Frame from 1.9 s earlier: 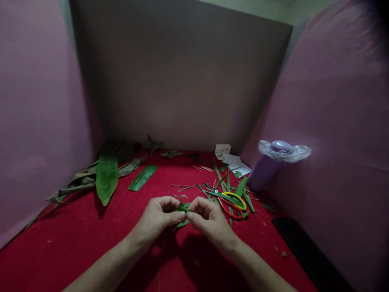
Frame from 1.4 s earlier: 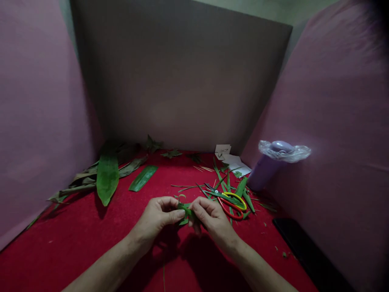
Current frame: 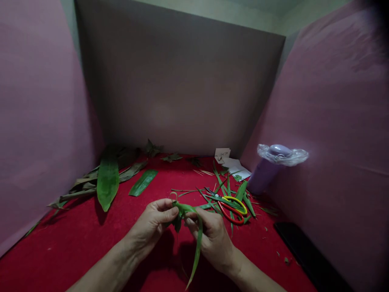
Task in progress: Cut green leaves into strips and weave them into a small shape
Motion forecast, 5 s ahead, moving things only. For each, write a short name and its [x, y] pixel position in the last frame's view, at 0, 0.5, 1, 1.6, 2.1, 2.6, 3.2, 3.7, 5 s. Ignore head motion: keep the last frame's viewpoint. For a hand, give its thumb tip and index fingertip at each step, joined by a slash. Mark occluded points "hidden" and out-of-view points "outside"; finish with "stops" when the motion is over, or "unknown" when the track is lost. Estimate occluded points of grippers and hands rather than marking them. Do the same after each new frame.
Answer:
woven green leaf piece with long tails: [182, 211] [186, 220] [187, 216] [185, 214] [189, 215] [189, 216] [188, 215] [187, 216] [179, 231]
left hand: [181, 210]/[178, 209] [189, 225]/[186, 221] [188, 220]/[184, 218] [188, 220]/[187, 219] [191, 226]/[189, 220] [190, 221]/[186, 213] [192, 222]/[187, 216] [191, 221]/[187, 219] [177, 234]/[175, 227]
right hand: [189, 220]/[185, 223] [195, 227]/[187, 220] [196, 219]/[191, 207] [193, 218]/[191, 223] [193, 220]/[199, 226] [194, 213]/[201, 221] [190, 218]/[199, 221] [193, 213]/[196, 224] [202, 206]/[202, 207]

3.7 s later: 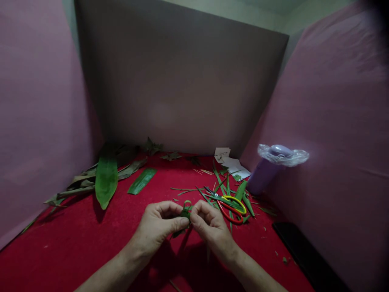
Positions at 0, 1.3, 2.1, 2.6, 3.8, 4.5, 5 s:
woven green leaf piece with long tails: [186, 215] [177, 230] [176, 231] [176, 231] [184, 219] [186, 222] [187, 224]
flat green leaf strip: [197, 206] [197, 206] [190, 213] [191, 214] [179, 202] [180, 204] [186, 201]
left hand: [191, 220]/[186, 218] [176, 233]/[175, 226] [177, 235]/[175, 226] [177, 235]/[175, 225] [184, 220]/[183, 216] [187, 221]/[186, 214] [189, 226]/[189, 212]
right hand: [192, 213]/[196, 223] [201, 205]/[201, 206] [206, 211]/[204, 212] [205, 214]/[204, 217] [195, 212]/[196, 216] [193, 216]/[193, 219] [194, 212]/[196, 215]

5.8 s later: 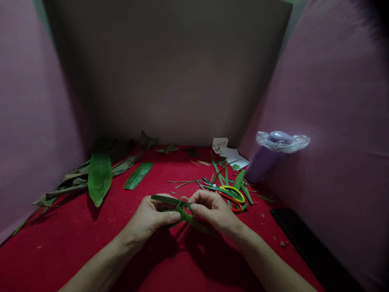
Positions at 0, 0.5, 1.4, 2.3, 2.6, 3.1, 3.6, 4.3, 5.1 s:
woven green leaf piece with long tails: [184, 214] [183, 214] [169, 201] [175, 202] stops
flat green leaf strip: [170, 200] [171, 198] [181, 187] [180, 200] [166, 196] [163, 198] [162, 200] [163, 197] [168, 203]
scissors with red and yellow handles: [227, 194] [227, 194] [227, 194] [227, 194] [221, 190] [223, 193] [219, 192] [198, 196] [186, 214]
left hand: [182, 216]/[182, 208] [182, 216]/[182, 203] [164, 196]/[162, 190] [174, 209]/[180, 212] [169, 194]/[167, 194] [165, 198]/[164, 194] [164, 198]/[161, 194] [164, 196]/[163, 193] [170, 199]/[171, 202]
right hand: [190, 206]/[192, 208] [190, 205]/[192, 208] [194, 196]/[196, 199] [190, 206]/[184, 201] [225, 191]/[224, 190] [236, 179]/[230, 176] [228, 196]/[223, 194] [189, 189]/[198, 182] [174, 212]/[182, 205]

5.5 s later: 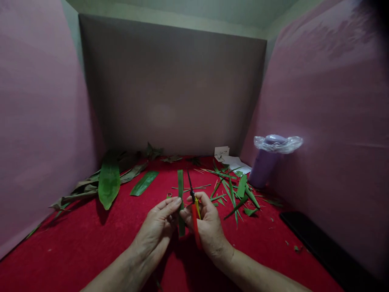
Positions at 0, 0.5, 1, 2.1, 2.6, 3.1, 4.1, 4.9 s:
flat green leaf strip: [181, 202] [182, 202] [162, 187] [168, 190] stops
scissors with red and yellow handles: [195, 209] [197, 209] [190, 214] [191, 221] stops
left hand: [180, 202]/[180, 200] [183, 204]/[182, 203] [165, 188]/[161, 187] [170, 190]/[166, 191] [168, 189]/[165, 190] stops
right hand: [181, 212]/[190, 202] [183, 210]/[191, 202] [176, 222]/[178, 207] [179, 227]/[178, 202] [181, 222]/[179, 203] [181, 221]/[179, 203] [180, 220]/[182, 200] [179, 224]/[180, 217]

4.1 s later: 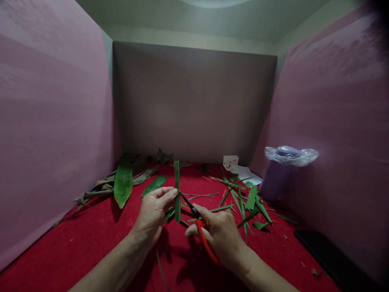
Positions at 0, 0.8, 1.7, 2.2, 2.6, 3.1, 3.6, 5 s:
right hand: [190, 223]/[192, 205] [189, 227]/[189, 220] [188, 227]/[189, 213] [189, 228]/[187, 215] [188, 224]/[189, 217] [186, 228]/[188, 225] [188, 226]/[190, 226] [187, 228]/[190, 220]

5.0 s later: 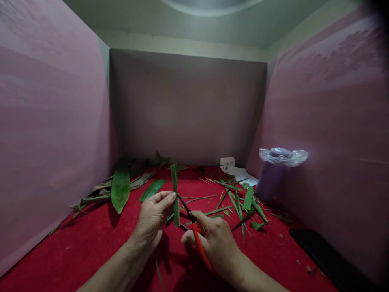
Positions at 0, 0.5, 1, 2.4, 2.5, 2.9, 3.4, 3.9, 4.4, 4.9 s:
right hand: [185, 230]/[188, 223] [186, 228]/[187, 225] [185, 228]/[187, 229] [186, 230]/[188, 223] [185, 229]/[188, 222] [185, 232]/[188, 222] [184, 234]/[190, 227] [185, 231]/[190, 232] [185, 232]/[189, 235] [187, 224]/[194, 221]

